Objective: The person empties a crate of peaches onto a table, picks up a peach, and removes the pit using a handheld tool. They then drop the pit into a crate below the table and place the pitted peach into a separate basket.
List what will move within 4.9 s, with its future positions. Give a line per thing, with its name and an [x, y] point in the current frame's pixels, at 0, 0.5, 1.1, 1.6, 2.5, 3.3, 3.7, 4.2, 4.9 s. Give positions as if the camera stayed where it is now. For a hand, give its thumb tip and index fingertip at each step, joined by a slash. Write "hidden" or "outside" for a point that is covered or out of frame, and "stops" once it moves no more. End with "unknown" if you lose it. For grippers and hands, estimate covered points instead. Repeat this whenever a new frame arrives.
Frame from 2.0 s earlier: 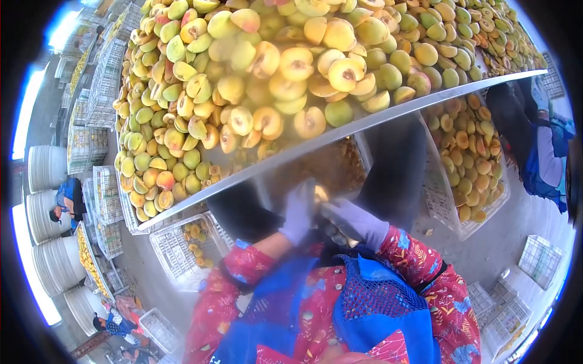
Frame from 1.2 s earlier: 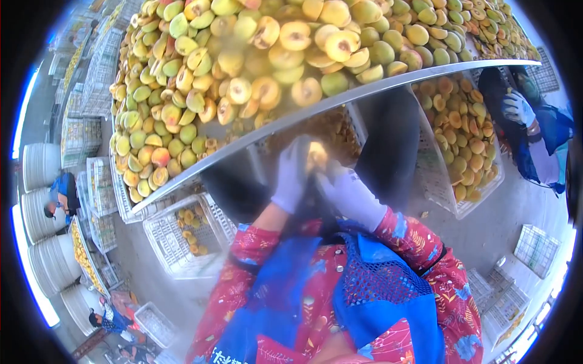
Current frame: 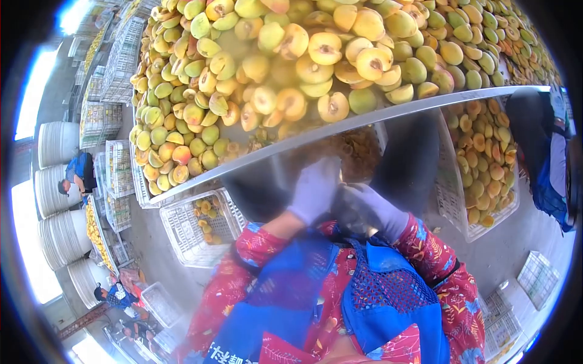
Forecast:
wooden-handled pitting tool: [325, 205] [317, 200] [311, 206] [311, 207] [326, 204] [337, 191] stops
yellow peach half: [339, 176] [305, 175] [305, 178] [302, 178] [310, 165] [330, 174] [331, 168] [331, 178] [322, 181]
left hand: [337, 175]/[336, 167] [297, 166]/[302, 162] [298, 172]/[306, 169] [297, 167]/[302, 163] [307, 154]/[311, 151] [332, 174]/[323, 157] [333, 171]/[330, 153] [334, 174]/[329, 159] [328, 181]/[321, 167]
right hand: [340, 189]/[337, 201] [356, 152]/[355, 141] [325, 108]/[337, 92] [339, 120]/[348, 106] [427, 114]/[427, 111] [334, 205]/[331, 206] [330, 203]/[325, 205] [334, 208]/[329, 213] [334, 206]/[339, 197]

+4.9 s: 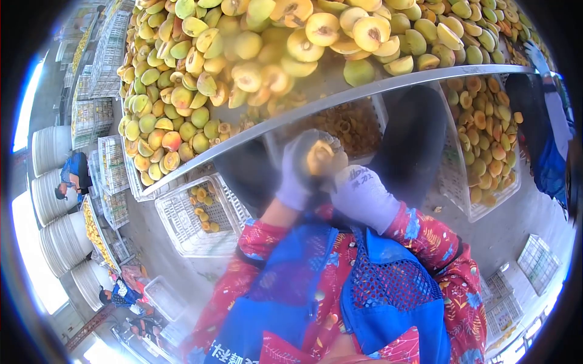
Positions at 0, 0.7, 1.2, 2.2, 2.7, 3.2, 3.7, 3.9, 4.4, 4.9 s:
wooden-handled pitting tool: [337, 165] [330, 169] [336, 154] [363, 146] [367, 147] [358, 145] [326, 169] [327, 169] [329, 164] [327, 161]
yellow peach half: [320, 157] [327, 148] [287, 149] hidden hidden hidden hidden hidden hidden hidden
yellow peach half: hidden hidden hidden [461, 35] [450, 39] [318, 138] [305, 183] [312, 176] [305, 165] [301, 166]
left hand: [327, 157]/[319, 142] [337, 159]/[330, 129] [295, 145]/[288, 131] [457, 46]/[449, 19] [458, 56]/[445, 15] [339, 144]/[335, 120] [316, 170]/[325, 155] [317, 168]/[323, 157] [316, 165]/[311, 154] [309, 167]/[305, 154]
right hand: [335, 183]/[339, 174] [327, 185]/[330, 175] [331, 174]/[321, 156] [356, 157]/[358, 161] [358, 161]/[356, 163] [353, 167]/[348, 164] [330, 189]/[326, 190] [330, 194]/[325, 194] [330, 186]/[325, 180] [327, 182]/[325, 171]

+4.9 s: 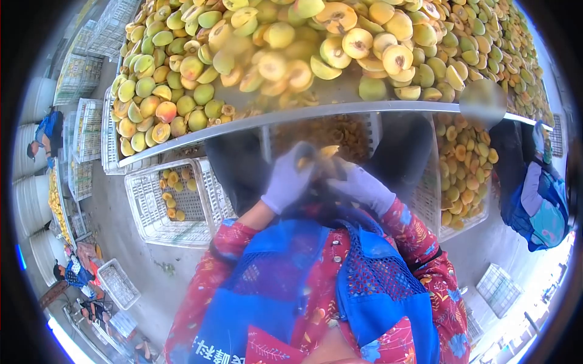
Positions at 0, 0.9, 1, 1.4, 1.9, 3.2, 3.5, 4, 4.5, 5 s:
wooden-handled pitting tool: [332, 162] [341, 137] [329, 107] [330, 84] [349, 85] [354, 78] [355, 134] [327, 155] [324, 165] [330, 164]
yellow peach half: [304, 163] [239, 180] [225, 180] [188, 191] [209, 193] hidden hidden hidden hidden hidden
yellow peach half: hidden hidden hidden hidden hidden hidden [271, 82] [303, 146] [314, 151] [309, 146]
left hand: [312, 165]/[311, 152] [238, 171]/[236, 156] [223, 177]/[218, 157] [185, 194]/[181, 181] [202, 194]/[204, 194] [213, 89]/[207, 72] [277, 90]/[271, 70] [285, 122]/[310, 126] [311, 149]/[307, 137] [309, 152]/[307, 134]
right hand: [330, 181]/[327, 171] [347, 125]/[354, 113] [340, 107]/[340, 91] [333, 95]/[341, 80] [348, 95]/[344, 73] [347, 86]/[360, 80] [352, 144]/[347, 143] [330, 170]/[336, 151] [323, 190]/[328, 170] [331, 189]/[326, 166]

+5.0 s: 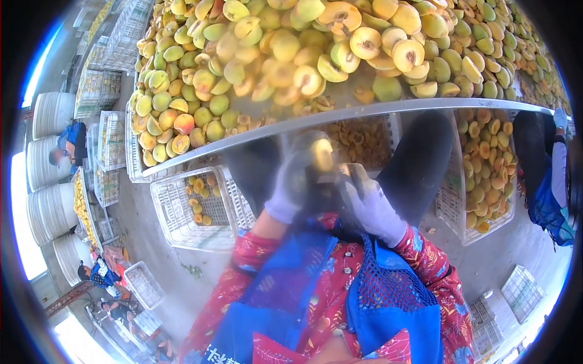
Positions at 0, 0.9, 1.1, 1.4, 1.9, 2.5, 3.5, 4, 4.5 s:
wooden-handled pitting tool: [343, 171] [344, 176] [346, 177] [346, 177] [344, 190] [343, 182] [352, 154] [326, 158] [329, 148]
yellow peach half: [322, 154] [327, 162] [325, 164] [326, 165] [329, 161] [331, 160] hidden hidden hidden
yellow peach half: hidden hidden hidden hidden hidden hidden [259, 93] [297, 133] [315, 138]
left hand: [322, 160]/[320, 142] [328, 156]/[327, 141] [321, 152]/[319, 145] [323, 151]/[322, 147] [328, 165]/[325, 146] [341, 166]/[329, 146] [255, 92]/[251, 83] [275, 126]/[291, 115] [317, 146]/[308, 120]
right hand: [345, 198]/[338, 174] [335, 204]/[331, 178] [333, 203]/[333, 185] [334, 205]/[336, 189] [335, 181]/[332, 192] [345, 168]/[342, 186] [359, 149]/[347, 148] [333, 192]/[325, 164] [328, 186]/[318, 160]

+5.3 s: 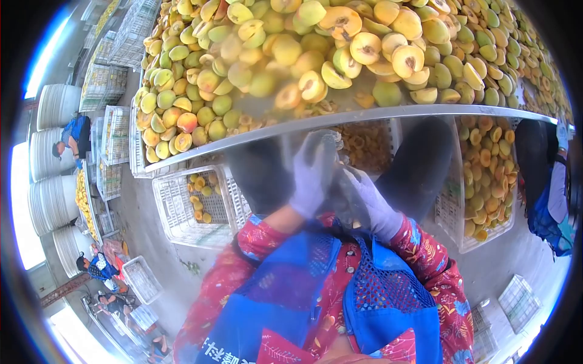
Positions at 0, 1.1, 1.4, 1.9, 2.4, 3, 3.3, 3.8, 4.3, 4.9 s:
wooden-handled pitting tool: [342, 165] [345, 183] [346, 189] [342, 172] [329, 172] [341, 159] [352, 165] [341, 176] [329, 171] [333, 158]
yellow peach half: [335, 153] [340, 173] [338, 170] [317, 159] [193, 171] [173, 172] [173, 172] hidden hidden hidden
left hand: [334, 159]/[332, 138] [349, 185]/[354, 162] [353, 174]/[349, 165] [319, 153]/[322, 147] [306, 177]/[303, 150] [303, 152]/[298, 138] [213, 134]/[209, 132] [196, 158]/[188, 157] [222, 131]/[215, 125] [289, 112]/[272, 90]
right hand: [333, 201]/[326, 175] [338, 191]/[331, 201] [336, 193]/[333, 201] [330, 189]/[336, 178] [327, 182]/[322, 183] [350, 156]/[337, 172] [361, 155]/[344, 170] [345, 168]/[335, 184] [331, 165]/[329, 181] [332, 166]/[331, 175]

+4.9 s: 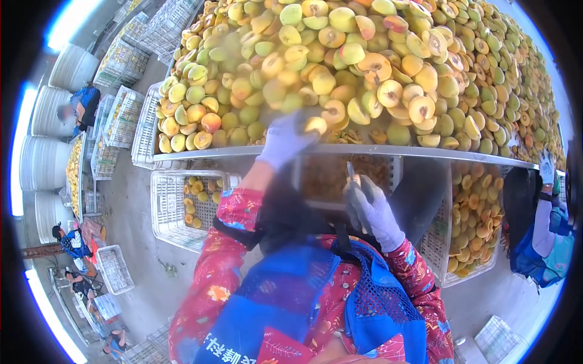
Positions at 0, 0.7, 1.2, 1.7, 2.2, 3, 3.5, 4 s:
wooden-handled pitting tool: [353, 178] [345, 188] [351, 200] [357, 185] [354, 188] [346, 188] [355, 198] [371, 187]
yellow peach half: [315, 126] [336, 175] [342, 174] [212, 175] hidden hidden hidden hidden
yellow peach half: hidden [291, 129] [291, 129] [291, 129] [310, 128] [339, 172] [346, 174] hidden
left hand: [317, 134]/[304, 112] [332, 171]/[335, 161] [339, 169]/[344, 160] [225, 172]/[211, 163] [311, 136]/[298, 120] [337, 175]/[330, 158] [340, 181]/[335, 162] [250, 168]/[240, 159]
right hand: [352, 185]/[348, 193] [341, 210]/[340, 181] [350, 186]/[349, 202] [364, 178]/[348, 168] [354, 193]/[344, 196] [343, 210]/[340, 196] [355, 183]/[350, 200] [378, 179]/[365, 186]

